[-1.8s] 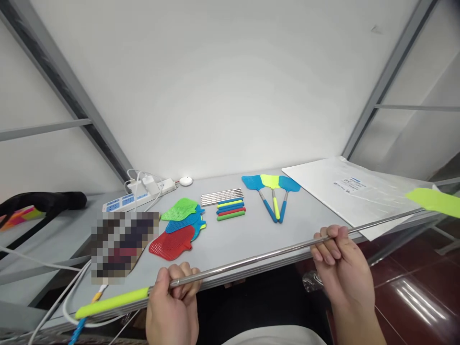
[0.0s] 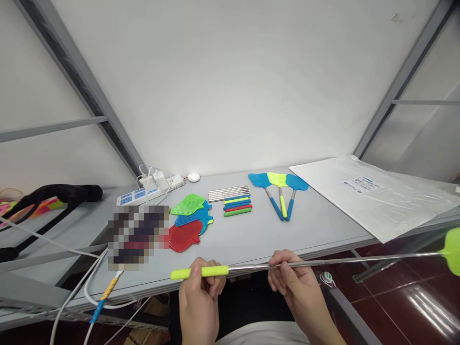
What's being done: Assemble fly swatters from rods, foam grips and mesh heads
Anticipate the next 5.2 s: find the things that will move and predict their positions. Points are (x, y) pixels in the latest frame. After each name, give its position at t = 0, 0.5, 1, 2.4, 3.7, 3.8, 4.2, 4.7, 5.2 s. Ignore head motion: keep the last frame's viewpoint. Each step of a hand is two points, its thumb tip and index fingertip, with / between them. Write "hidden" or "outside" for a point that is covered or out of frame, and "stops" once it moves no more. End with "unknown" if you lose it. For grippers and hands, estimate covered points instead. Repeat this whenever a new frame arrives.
yellow telescopic fly swatter: (323, 262) (308, 250) (326, 264) (286, 251) (325, 213) (309, 198) (284, 169) (272, 178) (266, 182)
left hand: (199, 258)/(207, 284) (174, 258)/(186, 285) (217, 262)/(232, 287) (175, 262)/(186, 278) (269, 252)/(270, 252) (283, 251)/(281, 252) (289, 200)/(291, 211) (272, 201)/(272, 207) (275, 209)/(273, 209)
right hand: (285, 257)/(274, 263) (298, 249)/(295, 249) (267, 272)/(266, 270) (370, 225)/(351, 214) (289, 223)/(285, 240) (287, 213)/(288, 234) (281, 187)/(280, 183) (275, 185)/(274, 184) (283, 186)/(285, 187)

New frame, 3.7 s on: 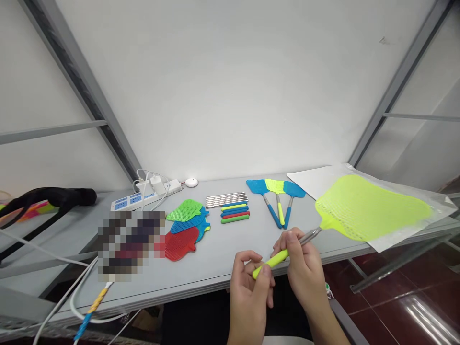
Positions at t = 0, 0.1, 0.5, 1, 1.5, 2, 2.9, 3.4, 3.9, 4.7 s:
yellow telescopic fly swatter: (323, 223) (307, 207) (283, 176) (270, 184) (262, 189) stops
green foam grip: (235, 218) (235, 218) (235, 218) (235, 218) (235, 218) (235, 218) (235, 218) (235, 221) (239, 228) (237, 237)
telescopic metal rod: hidden hidden hidden hidden hidden hidden (225, 197) (225, 197) (224, 194) (278, 241)
left hand: (267, 263)/(268, 262) (281, 261)/(279, 262) (287, 209)/(290, 220) (270, 209)/(270, 215) (273, 217)/(271, 217) (280, 221)/(279, 209) (262, 217)/(265, 220) (227, 233)/(228, 219) (234, 235)/(233, 227) (220, 227)/(227, 235)
right hand: (287, 232)/(283, 250) (286, 222)/(287, 244) (279, 195)/(278, 191) (273, 192)/(272, 191) (281, 194)/(283, 194) (288, 209)/(287, 208) (289, 203)/(288, 205) (232, 192)/(232, 196) (227, 189)/(228, 191) (285, 244)/(280, 245)

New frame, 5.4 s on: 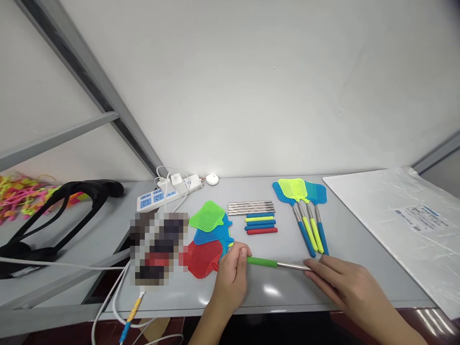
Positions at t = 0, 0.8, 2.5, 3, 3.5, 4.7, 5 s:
green foam grip: (259, 262) (238, 267) hidden outside hidden outside outside
telescopic metal rod: (295, 266) (269, 268) hidden (223, 308) hidden outside outside
green mesh swatter head: (207, 217) (207, 217) (203, 224) (271, 235) outside outside outside
left hand: (244, 249)/(249, 260) (227, 253)/(233, 247) unknown
right hand: (314, 275)/(303, 264) (281, 272)/(277, 271) (200, 224)/(204, 194) (284, 237)/(276, 211) outside/(432, 344) outside outside

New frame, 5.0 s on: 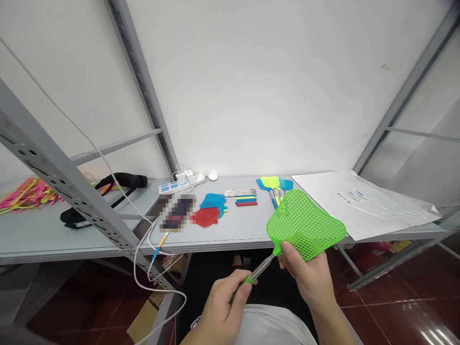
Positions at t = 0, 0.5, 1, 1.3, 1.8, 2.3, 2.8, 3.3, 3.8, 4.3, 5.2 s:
green foam grip: (243, 286) (243, 280) (241, 266) (245, 267) (212, 236) (200, 251) (132, 253) (114, 254) (130, 265) (134, 249) (155, 251)
telescopic metal rod: (262, 266) (259, 262) (281, 244) (294, 245) (280, 248) (287, 241) (306, 250) (262, 240) (257, 246) (269, 239) (285, 243)
green mesh swatter head: (303, 225) (295, 222) (347, 211) (370, 210) (365, 262) (389, 231) (396, 230) (403, 229) (387, 227) (420, 232) (419, 233)
left hand: (248, 285)/(256, 283) (251, 274)/(256, 285) (244, 267)/(238, 279) (247, 269)/(240, 279) (216, 236)/(207, 229) (234, 229)/(238, 253) (176, 231)/(179, 262) (181, 229)/(188, 253) (239, 234)/(244, 257) (213, 226)/(218, 249) (226, 230)/(232, 252)
right hand: (283, 242)/(288, 262) (267, 247)/(272, 258) (310, 224)/(307, 231) (323, 222)/(318, 229) (269, 238)/(259, 247) (302, 226)/(294, 239) (384, 233)/(389, 252) (336, 220)/(329, 235) (272, 231)/(263, 244) (308, 223)/(299, 237) (299, 229)/(286, 241)

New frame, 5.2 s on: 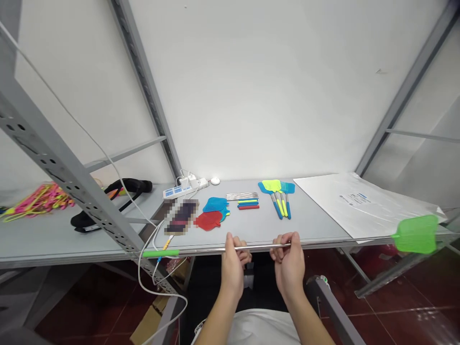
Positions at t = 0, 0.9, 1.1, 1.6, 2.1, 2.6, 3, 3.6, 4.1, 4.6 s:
green foam grip: (161, 253) (203, 248) (210, 249) (180, 244) (198, 259) (184, 247) (174, 252) (198, 256) (210, 248) (242, 251)
telescopic metal rod: (286, 245) (317, 236) (309, 239) (282, 235) (267, 240) (255, 239) (242, 238) (250, 241) (265, 236) (268, 241)
green mesh swatter head: (417, 234) (439, 223) (415, 229) (397, 223) (338, 220) (335, 229) (316, 222) (316, 221) (330, 224) (307, 228)
left hand: (228, 232)/(235, 254) (210, 235)/(213, 253) (216, 235)/(220, 252) (184, 229)/(188, 248) (200, 241)/(206, 256) (192, 233)/(195, 248) (181, 237)/(188, 253) (205, 243)/(212, 259) (191, 234)/(195, 240) (229, 238)/(237, 246)
right hand: (300, 232)/(288, 243) (309, 226)/(299, 240) (286, 231)/(273, 242) (302, 224)/(296, 231) (286, 228)/(277, 238) (304, 223)/(289, 226) (308, 227)/(300, 238) (306, 229)/(300, 251) (314, 223)/(319, 232) (287, 230)/(291, 248)

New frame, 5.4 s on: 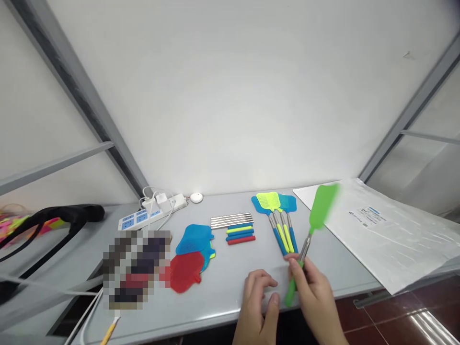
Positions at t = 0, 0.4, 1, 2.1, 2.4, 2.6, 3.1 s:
green foam grip: (293, 286) (293, 230) (287, 230) hidden hidden (287, 243) (287, 243)
telescopic metal rod: (305, 249) (288, 216) (280, 216) hidden hidden (281, 223) (281, 223)
green mesh swatter head: (323, 205) (284, 198) (277, 199) stops
red foam grip: (241, 240) (241, 240) (241, 240) (266, 270) (236, 259) (224, 270) (199, 340)
telescopic metal rod: (231, 216) (231, 216) (231, 216) (229, 216) (235, 200) (271, 211) (262, 344)
left hand: (273, 291)/(277, 292) (232, 255)/(237, 257) unknown
right hand: (290, 262)/(285, 262) (287, 222)/(290, 219) (282, 224)/(286, 223) (232, 214)/(232, 216) (242, 202)/(243, 204) (276, 223)/(274, 221) outside

